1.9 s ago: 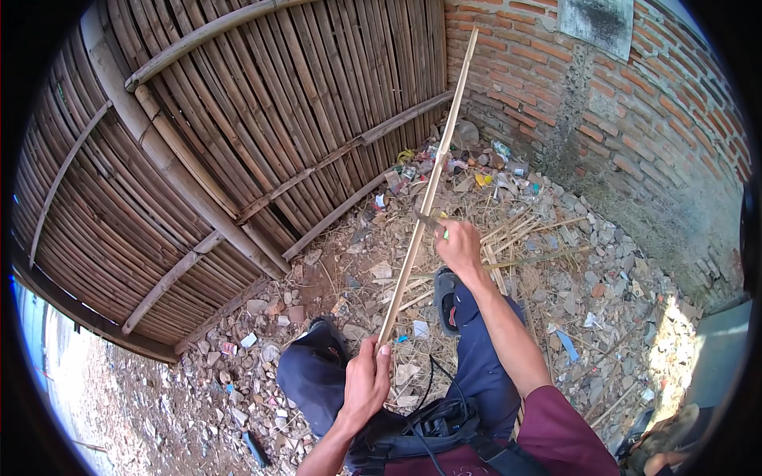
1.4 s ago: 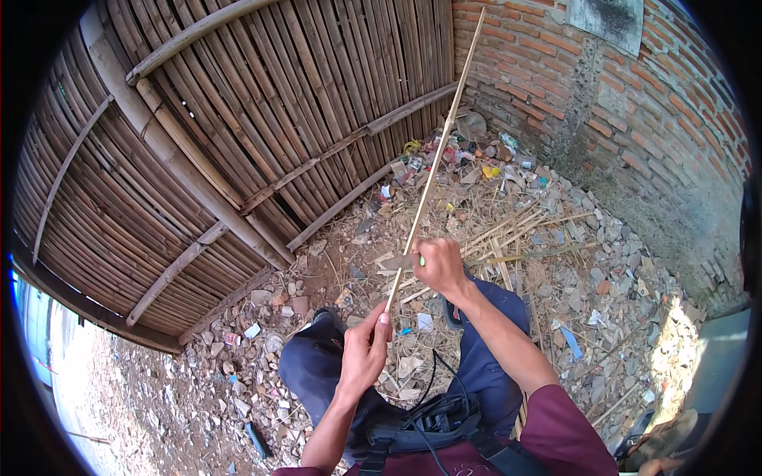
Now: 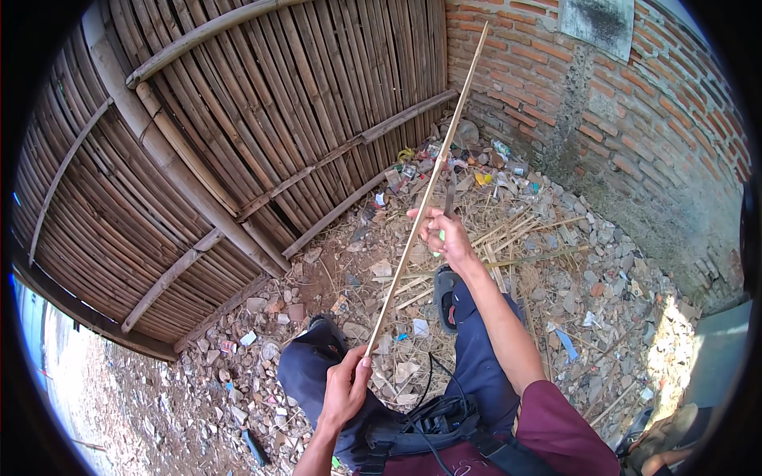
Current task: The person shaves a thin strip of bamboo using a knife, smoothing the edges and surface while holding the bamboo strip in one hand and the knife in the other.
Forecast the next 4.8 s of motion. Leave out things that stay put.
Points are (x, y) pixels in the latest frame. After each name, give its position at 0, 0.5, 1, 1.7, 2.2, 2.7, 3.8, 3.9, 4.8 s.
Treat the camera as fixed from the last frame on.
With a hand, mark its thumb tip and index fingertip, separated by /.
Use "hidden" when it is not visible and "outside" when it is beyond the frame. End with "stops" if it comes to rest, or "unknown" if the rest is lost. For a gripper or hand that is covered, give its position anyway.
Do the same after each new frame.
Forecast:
thin bamboo strip: (429, 194) (413, 233) (391, 234) (364, 233) (370, 240) (374, 233) (372, 254) (370, 254) (371, 284)
knife with green handle: (446, 212) (443, 213) (432, 227) (372, 239) (427, 188) (413, 193) (377, 231) (377, 232) (419, 200)
left hand: (367, 358)/(372, 346) (349, 321)/(350, 307) (388, 255)/(395, 272) (361, 261)/(371, 279) (362, 283)/(368, 303) (366, 284)/(372, 298) (374, 260)/(381, 263) (373, 263)/(377, 266) (366, 310)/(360, 313)
right hand: (432, 222)/(414, 217) (418, 223)/(405, 228) (417, 230)/(406, 222) (383, 236)/(383, 237) (420, 192)/(418, 194) (388, 196)/(385, 201) (393, 234)/(392, 234) (393, 235)/(392, 235) (426, 208)/(427, 208)

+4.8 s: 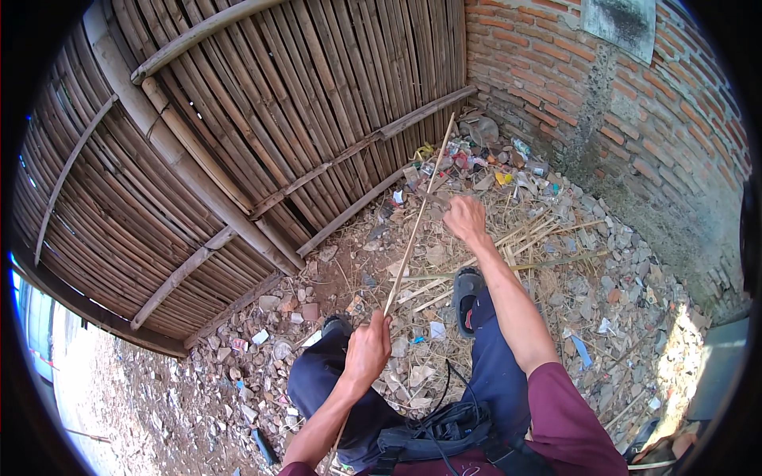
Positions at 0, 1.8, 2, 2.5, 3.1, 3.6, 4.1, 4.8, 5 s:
thin bamboo strip: (393, 293) (386, 276) (401, 300) (410, 314) (381, 264) (400, 259) (396, 270) (389, 266) (387, 269)
knife with green handle: (443, 203) (398, 240) (448, 190) (490, 209) (442, 203) (414, 233) (406, 243) (396, 234) (397, 232)
left hand: (388, 321)/(381, 323) (391, 294)/(378, 295) (396, 328)/(384, 329) (387, 384)/(379, 387) (379, 272)/(387, 291) (398, 272)/(407, 285) (394, 279)/(400, 296) (390, 279)/(396, 298) (388, 283)/(391, 301)
right hand: (450, 211)/(451, 211) (410, 239)/(411, 241) (453, 201)/(451, 203) (487, 213)/(493, 213) (448, 209)/(445, 208) (424, 238)/(419, 235) (414, 246)/(413, 244) (402, 236)/(407, 238) (405, 230)/(408, 233)

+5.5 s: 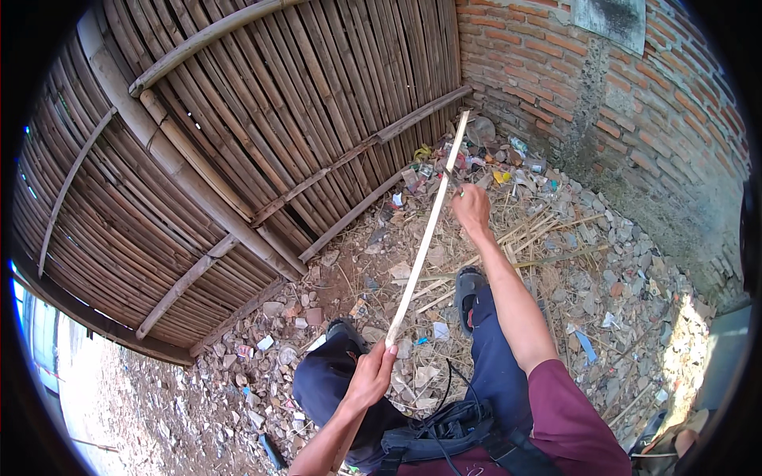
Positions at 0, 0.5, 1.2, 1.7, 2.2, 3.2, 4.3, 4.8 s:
thin bamboo strip: (402, 307) (405, 274) (400, 268) (395, 266) (394, 271) (405, 300) (391, 275) (399, 294)
knife with green handle: (454, 182) (463, 191) (441, 219) (407, 242) (402, 246) (447, 192) (401, 253) (427, 218)
left hand: (395, 344)/(392, 354) (402, 316)/(394, 329) (403, 262)/(412, 274) (395, 268)/(395, 284) (393, 272)/(392, 291) (401, 313)/(396, 332) (394, 281)/(389, 290) (400, 304)/(394, 311)
right hand: (458, 192)/(456, 196) (439, 199)/(429, 200) (424, 226)/(427, 212) (420, 250)/(412, 242) (416, 251)/(411, 247) (451, 209)/(450, 208) (418, 255)/(419, 254) (437, 227)/(437, 227)

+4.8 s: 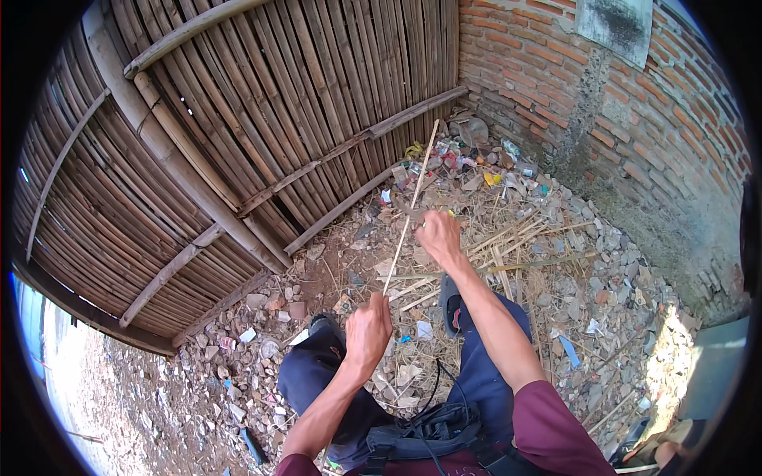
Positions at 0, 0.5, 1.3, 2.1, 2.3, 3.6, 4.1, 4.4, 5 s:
thin bamboo strip: (385, 292) (374, 294) (393, 330) (387, 300) (392, 298) (385, 286) (381, 283) (377, 300) (372, 297)
knife with green handle: (416, 215) (409, 221) (463, 193) (469, 190) (461, 192) (400, 235) (397, 234) (411, 213) (422, 214)
left hand: (385, 302)/(378, 309) (375, 306)/(368, 315) (381, 360)/(374, 367) (380, 338)/(387, 355) (384, 339)/(389, 355) (393, 259)/(393, 278) (386, 260)/(389, 281) (390, 278)/(389, 299) (381, 274)/(393, 290)
right hand: (425, 225)/(425, 225) (418, 229)/(413, 225) (456, 207)/(457, 210) (452, 189)/(433, 193) (438, 197)/(430, 199) (413, 240)/(408, 238) (411, 237)/(409, 237) (428, 220)/(425, 219) (425, 217)/(425, 222)

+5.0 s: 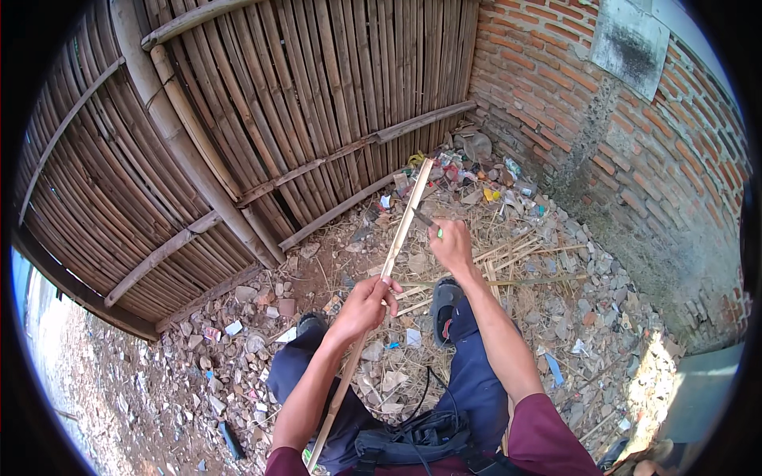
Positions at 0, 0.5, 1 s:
thin bamboo strip: (375, 300) (375, 309) (367, 319)
knife with green handle: (430, 223) (402, 243) (466, 211)
left hand: (387, 278)/(396, 295) (386, 285)/(379, 304) (378, 309)/(377, 329)
right hand: (432, 226)/(432, 231) (413, 245)/(409, 241) (463, 209)/(463, 216)

